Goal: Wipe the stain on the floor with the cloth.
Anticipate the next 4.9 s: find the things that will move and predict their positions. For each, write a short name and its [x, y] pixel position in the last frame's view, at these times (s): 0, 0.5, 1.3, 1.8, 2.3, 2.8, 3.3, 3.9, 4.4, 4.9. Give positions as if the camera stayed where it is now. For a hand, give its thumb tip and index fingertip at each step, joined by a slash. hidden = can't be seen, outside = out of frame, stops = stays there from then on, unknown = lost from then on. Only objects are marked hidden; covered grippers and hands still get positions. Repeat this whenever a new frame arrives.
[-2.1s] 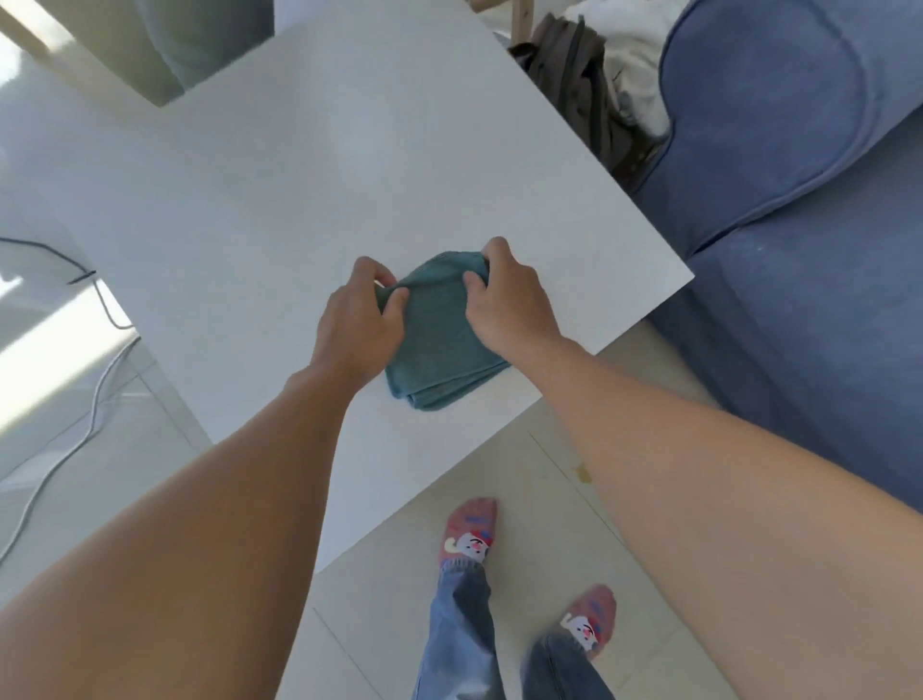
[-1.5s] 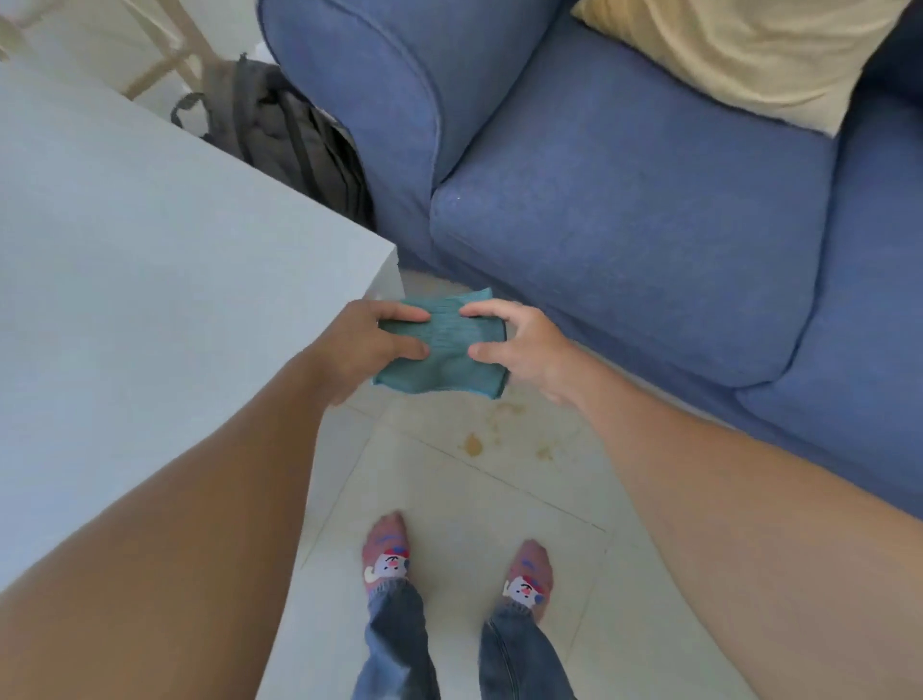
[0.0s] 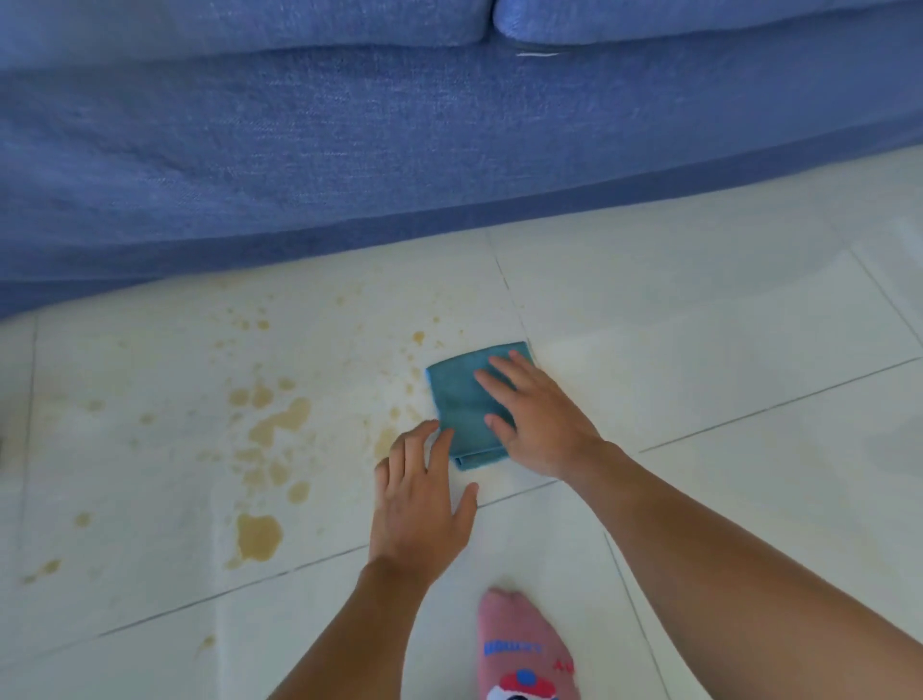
folded teal cloth: [482, 403] [500, 415] [511, 361] [517, 391] [551, 329] [566, 295] [548, 277] [509, 314] [444, 359] [430, 395]
left hand: [474, 489]/[448, 435] [483, 533]/[439, 475] [486, 533]/[446, 476] [491, 541]/[449, 457] [517, 498]/[471, 408] [521, 420]/[494, 343] [500, 443]/[475, 367] [491, 451]/[461, 379] [426, 554]/[343, 491] [416, 560]/[338, 500]
right hand: [486, 415]/[479, 367] [485, 443]/[471, 397] [476, 382]/[480, 334] [491, 416]/[485, 365] [516, 346]/[525, 300] [540, 310]/[543, 270] [521, 296]/[528, 258] [481, 341]/[469, 297] [412, 398]/[394, 347] [425, 434]/[391, 387]

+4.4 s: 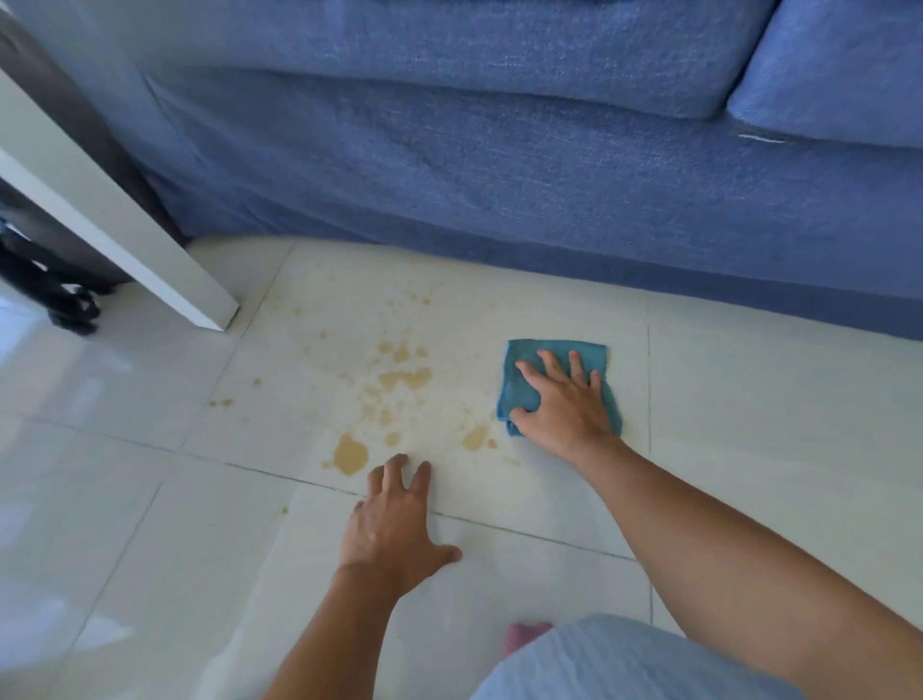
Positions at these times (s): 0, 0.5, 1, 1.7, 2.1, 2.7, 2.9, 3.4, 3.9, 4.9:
folded teal cloth: [557, 390] [529, 416] [518, 416] [499, 439] [473, 439] [475, 444] [453, 469] [420, 475] [364, 507] [288, 489]
left hand: [466, 544]/[425, 454] [456, 547]/[418, 460] [458, 545]/[417, 460] [453, 553]/[396, 462] [439, 571]/[376, 475] [416, 576]/[356, 492] [418, 578]/[358, 494] [363, 580]/[295, 509] [313, 612]/[202, 534] [294, 587]/[191, 499]
right hand: [514, 409]/[517, 361] [511, 445]/[500, 392] [491, 444]/[478, 392] [471, 472]/[459, 417] [440, 477]/[431, 422] [441, 479]/[428, 423] [437, 510]/[415, 454] [398, 527]/[371, 473] [360, 557]/[313, 524] [267, 534]/[233, 479]

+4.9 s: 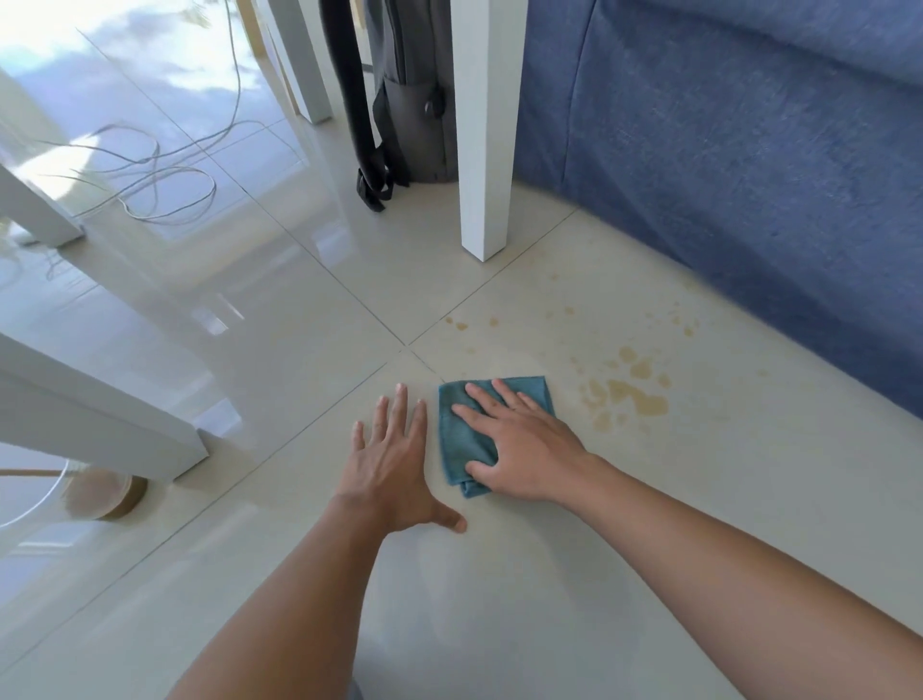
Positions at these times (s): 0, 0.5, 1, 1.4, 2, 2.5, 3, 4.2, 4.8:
folded teal cloth: [498, 434] [486, 368] [493, 343] [533, 348] [572, 273] [604, 265] [561, 270] [597, 473] [759, 416]
left hand: [472, 526]/[418, 392] [454, 458]/[423, 335] [454, 458]/[421, 335] [458, 455]/[427, 331] [494, 399]/[471, 293] [498, 400]/[475, 292] [494, 399]/[473, 292] [485, 500]/[505, 376] [570, 441]/[579, 334]
right hand: [466, 462]/[455, 395] [453, 393]/[445, 332] [463, 365]/[459, 311] [500, 369]/[501, 316] [529, 284]/[550, 241] [552, 258]/[595, 227] [515, 274]/[535, 235] [560, 509]/[541, 432] [700, 404]/[746, 356]

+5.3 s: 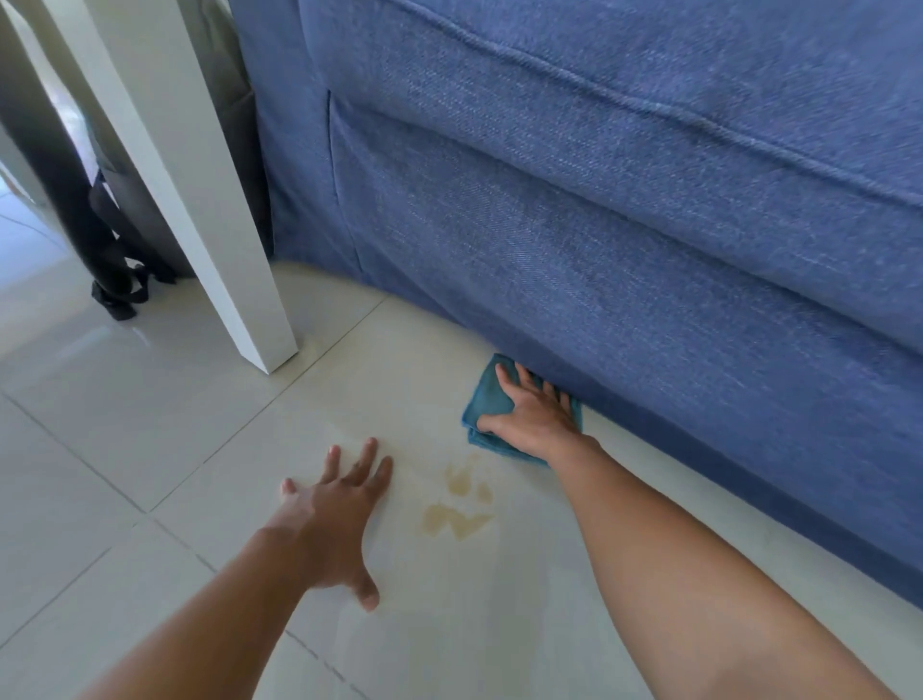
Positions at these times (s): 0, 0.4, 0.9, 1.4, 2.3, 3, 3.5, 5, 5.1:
folded teal cloth: [522, 411] [493, 462] [619, 543] [593, 468] [490, 570] [655, 573] [580, 458] [418, 513] [443, 505]
left hand: [374, 602]/[386, 451] [372, 605]/[387, 452] [375, 610]/[387, 452] [376, 607]/[389, 451] [349, 666]/[346, 505] [376, 690]/[395, 514] [374, 687]/[402, 512] outside/[249, 544] outside/[248, 545]
right hand: [475, 421]/[499, 361] [446, 489]/[453, 413] [553, 531]/[609, 474] [533, 457]/[582, 409] [437, 619]/[451, 501] [588, 562]/[645, 508] [520, 452]/[565, 403] [349, 556]/[389, 456] [377, 537]/[419, 446]

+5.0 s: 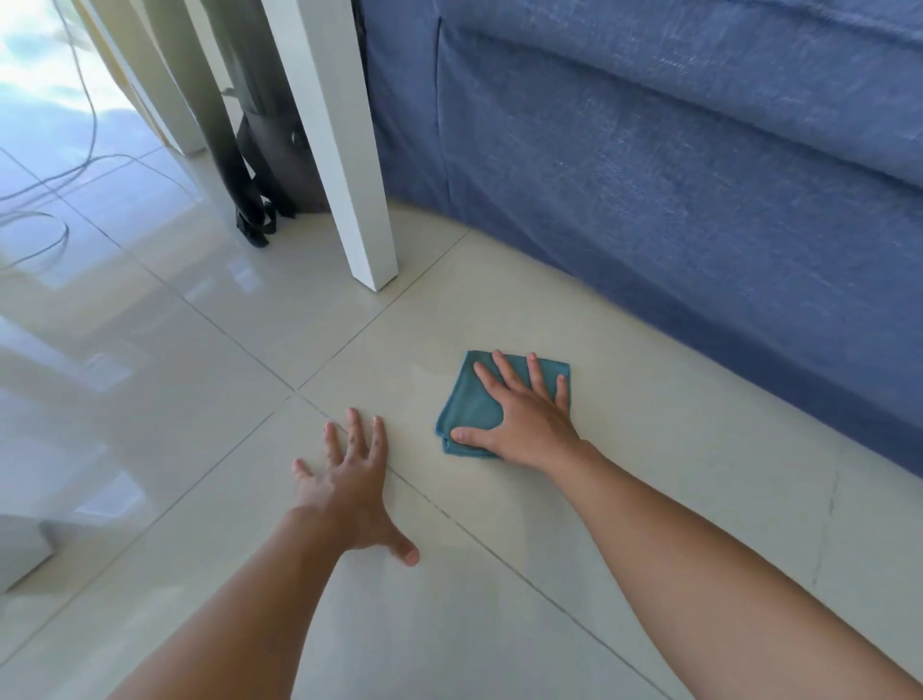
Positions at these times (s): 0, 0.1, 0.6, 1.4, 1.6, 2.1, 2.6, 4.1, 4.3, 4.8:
folded teal cloth: [506, 404] [527, 400] [594, 537] [454, 354] [472, 353] [630, 483] [563, 400] [442, 469] [399, 432] [421, 502]
left hand: [419, 566]/[374, 415] [419, 567]/[374, 416] [421, 578]/[378, 420] [382, 515]/[359, 378] [382, 516]/[365, 379] [506, 524]/[493, 409] [441, 519]/[419, 418] [349, 580]/[287, 438] stops
right hand: [451, 430]/[479, 359] [473, 418]/[505, 353] [529, 564]/[564, 470] [398, 374]/[431, 314] [420, 363]/[452, 309] [576, 484]/[621, 423] [502, 408]/[543, 354] [395, 525]/[396, 425] [341, 475]/[361, 386] [383, 566]/[370, 459]

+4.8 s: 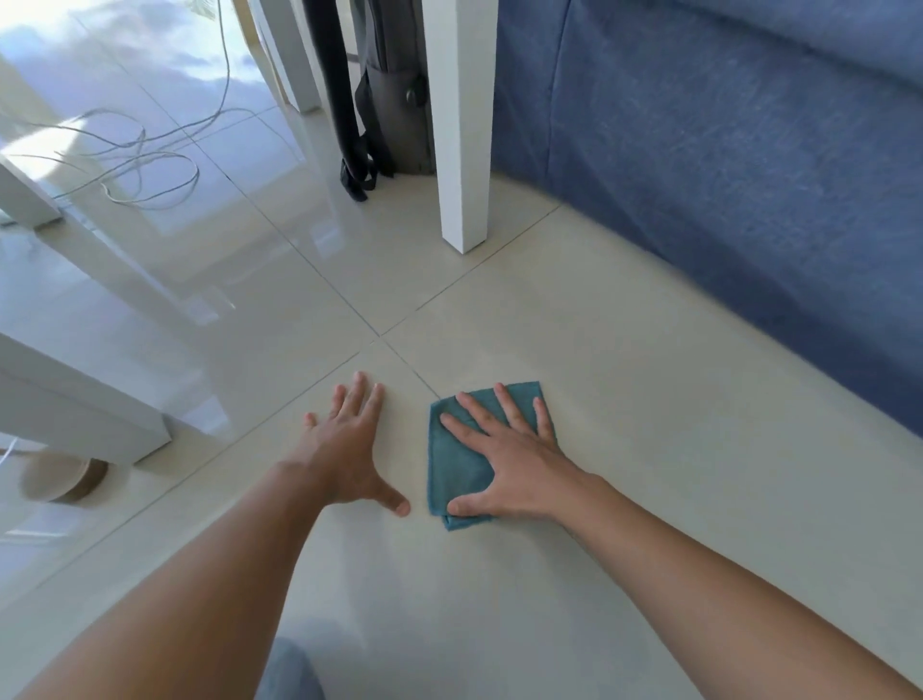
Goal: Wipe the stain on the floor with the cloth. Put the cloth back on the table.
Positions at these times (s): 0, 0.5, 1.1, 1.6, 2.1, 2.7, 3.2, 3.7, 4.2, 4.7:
folded teal cloth: [490, 453] [508, 467] [508, 447] [508, 443] [520, 446] [449, 300] outside outside outside outside
left hand: [413, 512]/[372, 378] [453, 416]/[450, 376] [448, 378]/[449, 378] [487, 418]/[491, 386] [508, 448]/[487, 377] [431, 301]/[391, 216] outside outside outside outside
right hand: [449, 504]/[445, 406] [539, 412]/[534, 379] [540, 406]/[547, 371] [534, 437]/[528, 418] [536, 434]/[531, 392] [478, 289]/[465, 233] outside outside outside outside

